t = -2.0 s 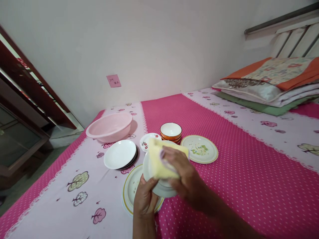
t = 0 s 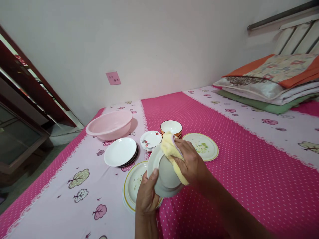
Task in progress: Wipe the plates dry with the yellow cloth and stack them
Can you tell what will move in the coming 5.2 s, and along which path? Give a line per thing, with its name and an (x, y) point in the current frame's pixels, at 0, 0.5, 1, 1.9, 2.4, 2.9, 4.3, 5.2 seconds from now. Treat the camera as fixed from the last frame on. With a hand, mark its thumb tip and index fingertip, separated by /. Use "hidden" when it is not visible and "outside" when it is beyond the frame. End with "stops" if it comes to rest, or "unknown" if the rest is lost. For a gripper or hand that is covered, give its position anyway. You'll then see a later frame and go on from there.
yellow cloth: (172, 154) (174, 166) (151, 179) (176, 153) (161, 168) (155, 170) (164, 166) (175, 164)
white plate with red rim lines and red motif: (165, 171) (154, 160) (153, 159) (169, 165) (151, 162) (164, 161) (167, 164) (154, 161)
left hand: (157, 168)/(159, 159) (132, 165)/(139, 154) (133, 167)/(144, 162) (146, 163)/(157, 153) (127, 168)/(141, 154) (146, 168)/(148, 155) (146, 165)/(154, 153) (131, 167)/(139, 155)
right hand: (171, 154)/(168, 141) (172, 154)/(169, 150) (150, 193)/(143, 172) (177, 153)/(171, 139) (168, 183)/(148, 170) (159, 181)/(143, 171) (163, 175)/(152, 169) (183, 173)/(165, 170)

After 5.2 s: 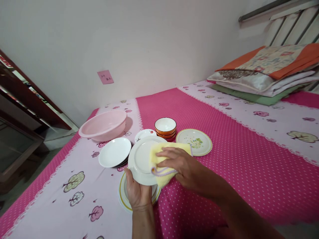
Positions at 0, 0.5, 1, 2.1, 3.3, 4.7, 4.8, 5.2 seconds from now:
yellow cloth: (167, 161) (155, 171) (170, 152) (155, 170) (160, 162) (186, 164) (186, 170) (183, 161)
white plate with red rim lines and red motif: (149, 160) (158, 159) (163, 163) (163, 159) (146, 161) (156, 161) (156, 161) (159, 155)
left hand: (125, 167)/(134, 155) (134, 165)/(145, 154) (143, 163)/(151, 152) (136, 166)/(145, 155) (122, 167)/(131, 155) (129, 166)/(137, 154) (129, 165)/(138, 154) (139, 158)/(142, 154)
right hand: (175, 170)/(157, 168) (151, 183)/(142, 178) (168, 151)/(163, 137) (150, 180)/(141, 175) (169, 168)/(164, 168) (177, 138)/(171, 146) (174, 143)/(166, 148) (167, 152)/(165, 145)

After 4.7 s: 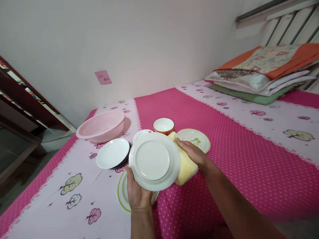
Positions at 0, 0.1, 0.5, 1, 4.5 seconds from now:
yellow cloth: (184, 165) (184, 171) (181, 162) (154, 167) (178, 156)
white plate with red rim lines and red motif: (155, 161) (154, 162) (157, 156) (147, 158) hidden
left hand: (127, 167)/(135, 155) (127, 167)/(136, 155) (137, 159)/(140, 155) (137, 165)/(142, 158) unknown
right hand: (175, 139)/(169, 146) (172, 143)/(164, 148) (165, 153)/(163, 146) (154, 179)/(148, 180) (198, 175)/(173, 162)

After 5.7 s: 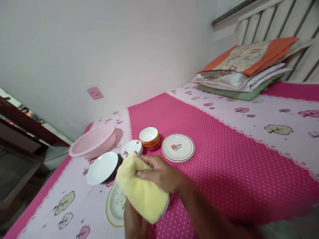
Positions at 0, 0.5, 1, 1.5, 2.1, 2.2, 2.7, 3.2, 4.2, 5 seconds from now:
yellow cloth: (143, 189) (142, 192) (152, 211) (158, 206) (161, 205) (161, 208) (164, 187) (163, 188) (162, 188) (161, 187)
yellow-rimmed plate with green floral pattern: (123, 201) (123, 201) (123, 201) (123, 201) (123, 201) (123, 201) (123, 201) (126, 199) (125, 198) (131, 180)
left hand: (134, 179)/(141, 168) (133, 187)/(135, 175) (142, 207)/(144, 186) (149, 201)/(151, 184) (147, 189)/(155, 178) (149, 189)/(157, 179) (108, 198)/(104, 200) (110, 201)/(109, 202) (112, 196)/(115, 192) (117, 186)/(121, 174)
right hand: (135, 176)/(130, 171) (140, 180)/(142, 176) (154, 205)/(158, 188) (161, 188)/(164, 181) (162, 190)/(161, 181) (161, 197)/(158, 184) (166, 177)/(163, 174) (165, 178)/(162, 175) (165, 176)/(162, 172) (162, 180)/(161, 176)

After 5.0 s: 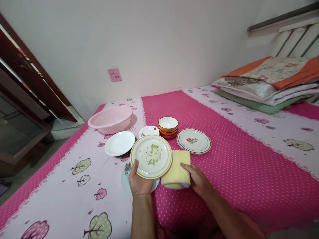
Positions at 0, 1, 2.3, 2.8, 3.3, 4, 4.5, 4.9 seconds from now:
yellow cloth: (176, 169) (201, 143) (176, 144) (164, 170) (161, 156) (182, 149) (174, 165) (159, 166)
yellow-rimmed plate with green floral pattern: (152, 157) (160, 155) (168, 159) (165, 156) (177, 160) (171, 160) (165, 157) (172, 158)
left hand: (137, 159)/(139, 150) (139, 154)/(149, 145) (147, 153)/(160, 145) (142, 154)/(161, 150) (155, 155)/(161, 147) (150, 153)/(164, 146) (142, 154)/(156, 146) (145, 158)/(154, 150)
right hand: (180, 163)/(177, 161) (200, 140)/(203, 136) (179, 150)/(172, 139) (173, 180)/(166, 179) (166, 165)/(152, 151) (186, 152)/(182, 146) (181, 172)/(175, 171) (166, 175)/(152, 171)

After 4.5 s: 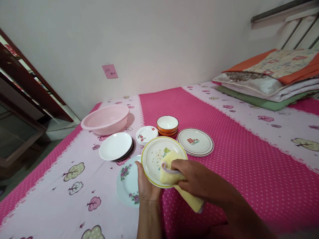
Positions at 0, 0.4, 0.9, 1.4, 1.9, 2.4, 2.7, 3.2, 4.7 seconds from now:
yellow cloth: (174, 173) (158, 173) (170, 148) (185, 155) (164, 175) (159, 153) (177, 145) (169, 170) (167, 157)
yellow-rimmed plate with green floral pattern: (164, 161) (172, 163) (180, 171) (165, 162) (159, 160) (177, 165) (172, 164) (164, 161) (149, 158)
left hand: (139, 159)/(154, 149) (143, 163)/(152, 154) (157, 159)/(169, 151) (140, 159)/(154, 149) (133, 162)/(152, 151) (151, 160)/(158, 151) (147, 158)/(163, 149) (138, 160)/(153, 149) (124, 165)/(136, 149)
right hand: (183, 181)/(176, 180) (166, 185)/(150, 179) (174, 157)/(165, 143) (191, 159)/(184, 154) (171, 186)/(166, 189) (159, 163)/(152, 156) (180, 153)/(174, 146) (178, 180)/(169, 179) (170, 166)/(161, 164)

